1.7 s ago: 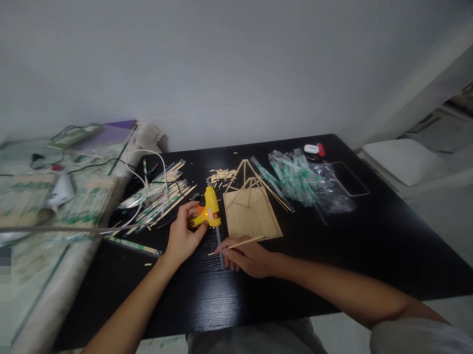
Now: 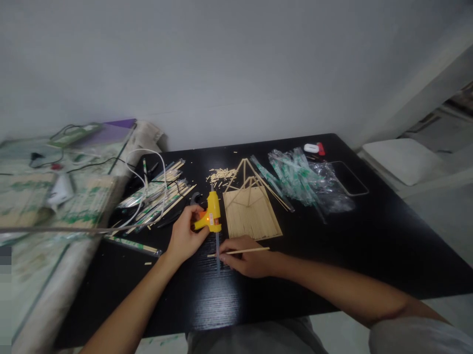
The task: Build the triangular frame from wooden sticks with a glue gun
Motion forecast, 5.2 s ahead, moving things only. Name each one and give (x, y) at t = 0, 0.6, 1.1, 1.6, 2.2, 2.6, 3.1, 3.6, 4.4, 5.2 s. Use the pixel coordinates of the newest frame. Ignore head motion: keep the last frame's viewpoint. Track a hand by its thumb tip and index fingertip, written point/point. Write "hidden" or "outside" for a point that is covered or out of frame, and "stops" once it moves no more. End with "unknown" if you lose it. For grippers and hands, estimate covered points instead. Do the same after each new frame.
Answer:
yellow hot glue gun: (212, 213) (210, 212) (203, 206) (205, 206) (206, 205) (205, 205) (188, 204) (190, 202) (192, 175) (194, 178)
long thin wooden stick: (240, 252) (241, 253) (270, 265) (271, 243) (264, 232) (258, 224) (257, 225) (245, 220) (265, 238) (269, 238)
wooden stick model with triangular frame: (250, 204) (250, 204) (247, 207) (242, 202) (238, 195) (234, 189) stops
left hand: (207, 223)/(202, 212) (207, 222)/(202, 211) (205, 218)/(199, 208) (206, 218)/(200, 210) (206, 218)/(200, 209) (206, 218)/(199, 209) (196, 210)/(195, 207) (197, 208)/(190, 205) (191, 185)/(188, 176) (193, 237)/(177, 209)
right hand: (221, 258)/(217, 259) (222, 257)/(218, 258) (250, 247)/(240, 245) (257, 230)/(248, 226) (252, 222)/(244, 217) (248, 214)/(242, 210) (249, 214)/(240, 209) (255, 210)/(245, 205) (251, 216)/(244, 199) (249, 210)/(241, 199)

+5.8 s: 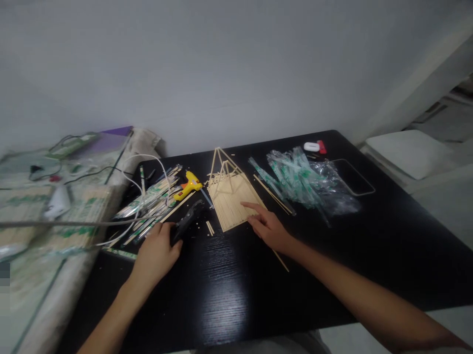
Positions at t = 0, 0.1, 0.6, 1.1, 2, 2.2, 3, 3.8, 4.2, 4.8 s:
long thin wooden stick: (270, 246) (269, 244) (265, 233) (262, 238) (262, 239) (261, 239) (262, 243) (260, 250) stops
black cutting pliers: (187, 221) (190, 219) (227, 221) (226, 228) (226, 230) (226, 230) (224, 228) (223, 231) (223, 233) (222, 235)
left hand: (179, 236)/(176, 225) (186, 231)/(185, 224) (225, 230)/(223, 224) (224, 238)/(224, 231) (227, 239)/(225, 237) (226, 238)/(223, 239) (225, 236)/(218, 239) (219, 236)/(214, 235) (219, 240)/(217, 235) (219, 240)/(217, 235)
right hand: (248, 217)/(240, 206) (247, 218)/(240, 207) (251, 220)/(242, 217) (248, 226)/(241, 224) (246, 227)/(240, 226) (246, 227)/(239, 225) (244, 225)/(239, 231) (242, 231)/(241, 237) (241, 234)/(244, 243) (242, 237)/(244, 246)

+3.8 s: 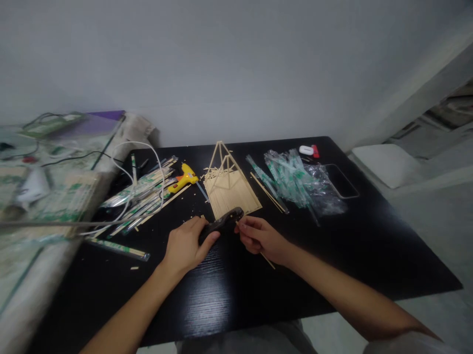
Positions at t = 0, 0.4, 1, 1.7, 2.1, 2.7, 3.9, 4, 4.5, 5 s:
black cutting pliers: (221, 224) (221, 226) (220, 228) (220, 233) (221, 231) (220, 224) (216, 218) stops
left hand: (214, 230)/(209, 229) (214, 233)/(212, 229) (214, 234)/(212, 229) (216, 242)/(214, 231) (216, 239)/(213, 235) (216, 231)/(213, 233) (214, 224)/(204, 232) (214, 224)/(206, 232) (213, 225)/(206, 232) (210, 225)/(205, 219)
right hand: (239, 225)/(237, 232) (238, 228)/(240, 238) (239, 231)/(240, 240) (242, 237)/(243, 249) (241, 235)/(242, 249) (238, 229)/(239, 239) (238, 223)/(228, 213) (238, 223)/(227, 213) (242, 225)/(235, 224) (241, 223)/(235, 221)

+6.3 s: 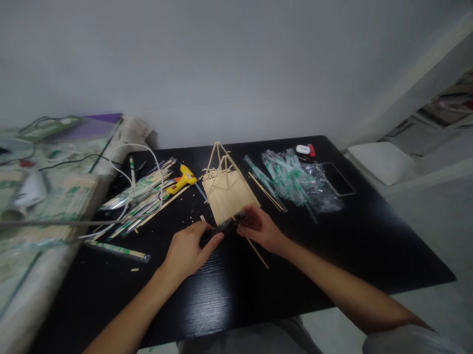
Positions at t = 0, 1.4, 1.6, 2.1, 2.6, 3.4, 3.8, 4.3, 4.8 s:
long thin wooden stick: (251, 243) (259, 258) (252, 249) (232, 262) (248, 285) (261, 241) (229, 226) (213, 218) (216, 216)
black cutting pliers: (221, 228) (216, 230) (211, 213) (211, 220) (228, 244) (235, 244) (228, 232) (222, 224) (214, 216)
left hand: (219, 233)/(212, 235) (216, 231)/(203, 243) (209, 221)/(200, 236) (223, 232)/(220, 234) (224, 250)/(232, 244) (220, 250)/(226, 241) (229, 241)/(226, 246) (230, 239)/(224, 236) (226, 231)/(223, 235)
right hand: (237, 232)/(240, 218) (243, 241)/(231, 217) (241, 231)/(235, 205) (230, 244)/(228, 223) (233, 249)/(226, 239) (230, 245)/(223, 241) (228, 240)/(229, 245) (229, 237)/(229, 238) (227, 244)/(226, 245)

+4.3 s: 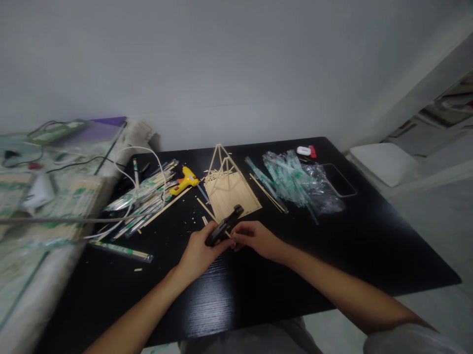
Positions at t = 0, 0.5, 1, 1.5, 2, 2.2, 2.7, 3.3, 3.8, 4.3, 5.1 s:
long thin wooden stick: (215, 219) (218, 217) (229, 224) (230, 212) (229, 202) (229, 206) (231, 209) (224, 222) (226, 221) (216, 225) (217, 228)
black cutting pliers: (224, 225) (216, 217) (220, 219) (220, 229) (231, 236) (231, 238) (232, 243) (217, 222) (219, 225) (206, 225) (209, 225)
left hand: (231, 239)/(225, 237) (228, 232)/(224, 236) (230, 234)/(227, 236) (233, 247)/(228, 234) (230, 245)/(230, 232) (227, 245)/(230, 231) (226, 248)/(230, 235) (229, 239)/(223, 236) stops
right hand: (230, 238)/(231, 239) (228, 245)/(227, 245) (229, 242)/(229, 242) (229, 240)/(229, 232) (229, 249)/(230, 226) (230, 247)/(228, 224) (230, 244)/(227, 221) (225, 251)/(224, 225) (226, 249)/(226, 223) (227, 243)/(226, 219) (228, 243)/(225, 222)

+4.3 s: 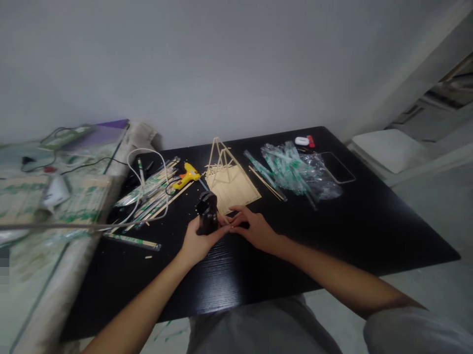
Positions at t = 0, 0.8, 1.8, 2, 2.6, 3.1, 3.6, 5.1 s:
long thin wooden stick: (218, 214) (219, 217) (224, 216) (223, 217) (222, 218) (223, 215) (224, 210) (241, 214)
black cutting pliers: (208, 213) (211, 214) (213, 234) (214, 236) (215, 237) (216, 237) (213, 227) (220, 235)
left hand: (230, 226)/(224, 226) (231, 225)/(227, 225) (204, 243)/(202, 231) (207, 245)/(202, 240) (202, 249)/(201, 250) (198, 248)/(200, 252) (201, 235)/(203, 228) (223, 233)/(209, 240)
right hand: (229, 231)/(227, 210) (230, 231)/(227, 212) (233, 230)/(227, 210) (234, 230)/(227, 211) (233, 230)/(229, 214) (233, 230)/(230, 215) (234, 229)/(232, 212) (238, 221)/(236, 226)

